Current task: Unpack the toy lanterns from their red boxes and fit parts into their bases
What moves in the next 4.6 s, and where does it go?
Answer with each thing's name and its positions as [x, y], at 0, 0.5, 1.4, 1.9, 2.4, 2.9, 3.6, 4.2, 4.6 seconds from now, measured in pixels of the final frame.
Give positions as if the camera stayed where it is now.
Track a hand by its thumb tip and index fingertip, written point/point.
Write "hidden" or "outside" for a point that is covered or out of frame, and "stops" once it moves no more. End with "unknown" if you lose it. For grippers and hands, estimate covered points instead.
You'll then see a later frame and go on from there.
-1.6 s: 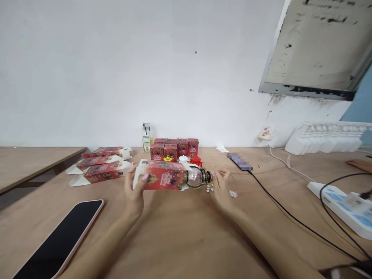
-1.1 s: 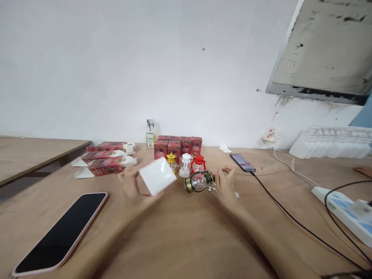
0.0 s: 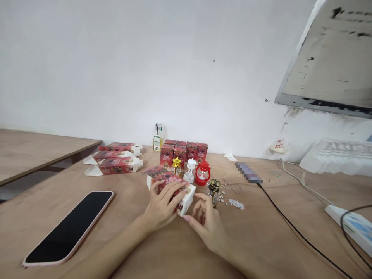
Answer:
red cardboard lantern box: [171, 190] [171, 192] [176, 195] [172, 191] [171, 185] [167, 188] [102, 174] [109, 163] [114, 166]
left hand: [176, 201]/[187, 191] [177, 204]/[187, 191] [176, 204]/[188, 190] [174, 199]/[185, 188] [182, 199]/[188, 197] [174, 190]/[180, 184] [117, 173]/[126, 166] [122, 163]/[128, 147] [172, 213]/[181, 181]
right hand: [188, 215]/[193, 199] [192, 206]/[192, 204] [203, 193]/[197, 209] [204, 193]/[194, 196] [202, 192]/[189, 209] [211, 189]/[199, 196] [202, 204]/[188, 214] [199, 220]/[194, 208] [203, 197]/[207, 177]

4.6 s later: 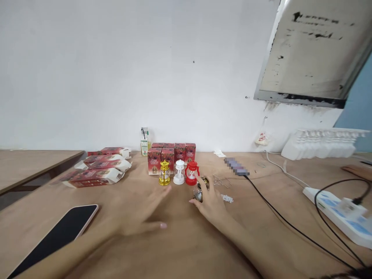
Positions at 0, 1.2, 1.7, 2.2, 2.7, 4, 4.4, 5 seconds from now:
bronze and black toy lantern: [201, 190] [175, 199] [181, 204] [181, 206] [181, 208] [180, 205] stops
thin wire lantern handle: hidden hidden hidden [192, 189] [194, 189] [233, 176] hidden hidden
left hand: [161, 217]/[167, 184] [179, 207]/[174, 196] [184, 216]/[180, 202] [184, 219]/[181, 204] [184, 219]/[180, 206] [183, 218]/[181, 202] [183, 218]/[182, 201] [182, 214]/[178, 201]
right hand: [193, 197]/[195, 176] [196, 196]/[194, 199] [198, 186]/[192, 180] [189, 199]/[188, 187] [190, 201]/[191, 189] [233, 172]/[233, 177] [224, 180]/[225, 180] [209, 180]/[207, 179]

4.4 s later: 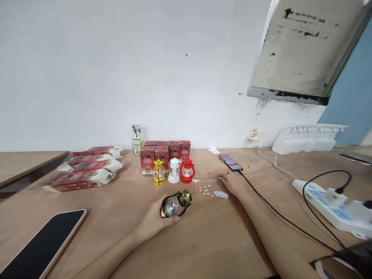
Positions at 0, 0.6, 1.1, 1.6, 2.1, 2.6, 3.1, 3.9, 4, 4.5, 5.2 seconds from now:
bronze and black toy lantern: [176, 205] [176, 202] [172, 206] [178, 211] [173, 210] [173, 215] [171, 205] [170, 204] [170, 205] [171, 208] [169, 208]
left hand: [179, 217]/[177, 200] [178, 214]/[173, 201] [171, 205]/[160, 193] [184, 219]/[183, 200] [174, 214]/[176, 195] [170, 224]/[180, 204] [171, 214]/[173, 201] [169, 211]/[172, 197] [169, 212]/[173, 198] [168, 215]/[176, 199] [167, 216]/[176, 202]
right hand: [220, 177]/[220, 177] [205, 178]/[203, 177] [181, 213]/[182, 205] [182, 217]/[178, 205] [182, 218]/[188, 213] [187, 212]/[183, 215] [192, 192]/[192, 198] [194, 195]/[189, 193] [189, 202]/[183, 200] [185, 207]/[182, 204] [182, 212]/[181, 215]

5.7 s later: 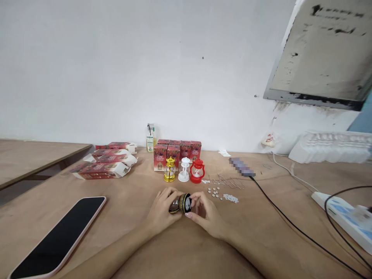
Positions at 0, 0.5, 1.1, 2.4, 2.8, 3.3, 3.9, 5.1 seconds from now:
right hand: [188, 216]/[190, 202] [184, 219]/[191, 203] [185, 221]/[192, 205] [192, 201]/[198, 205] [191, 200]/[190, 204] [193, 207]/[186, 202] [192, 209]/[189, 204] [221, 182]/[222, 187]

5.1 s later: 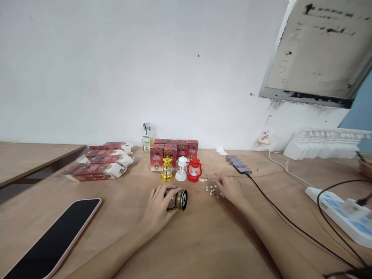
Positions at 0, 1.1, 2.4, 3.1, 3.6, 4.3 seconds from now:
bronze and black toy lantern: [174, 199] [178, 204] stops
left hand: [175, 203]/[181, 191] [181, 207]/[186, 194] [182, 211]/[186, 201] [180, 211]/[185, 200] stops
right hand: [218, 180]/[219, 185] [188, 208]/[186, 209] [187, 211]/[188, 211] [187, 210]/[187, 209] [188, 211]/[188, 210] [189, 209]/[186, 207]

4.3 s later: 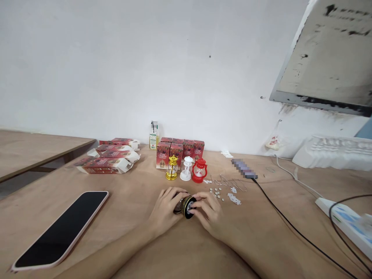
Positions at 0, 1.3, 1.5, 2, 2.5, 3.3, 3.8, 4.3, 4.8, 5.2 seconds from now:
bronze and black toy lantern: [183, 205] [183, 204] [183, 204] [183, 208] [183, 208] [183, 207] [182, 204] [182, 201] [174, 188] [180, 193]
left hand: [184, 209]/[189, 198] [184, 208]/[189, 198] [183, 208]/[189, 198] [187, 212]/[191, 202] [187, 211]/[191, 201] [188, 211]/[191, 200] [185, 208]/[189, 197] [186, 205]/[187, 195] [173, 193]/[178, 182] [182, 198]/[192, 195]
right hand: [194, 209]/[191, 207] [196, 208]/[191, 208] [196, 208]/[192, 206] [191, 211]/[193, 211] [193, 212]/[193, 210] [193, 211]/[193, 211] [192, 207]/[189, 205] [192, 201]/[189, 204] [191, 204]/[192, 203] [190, 203]/[182, 211]

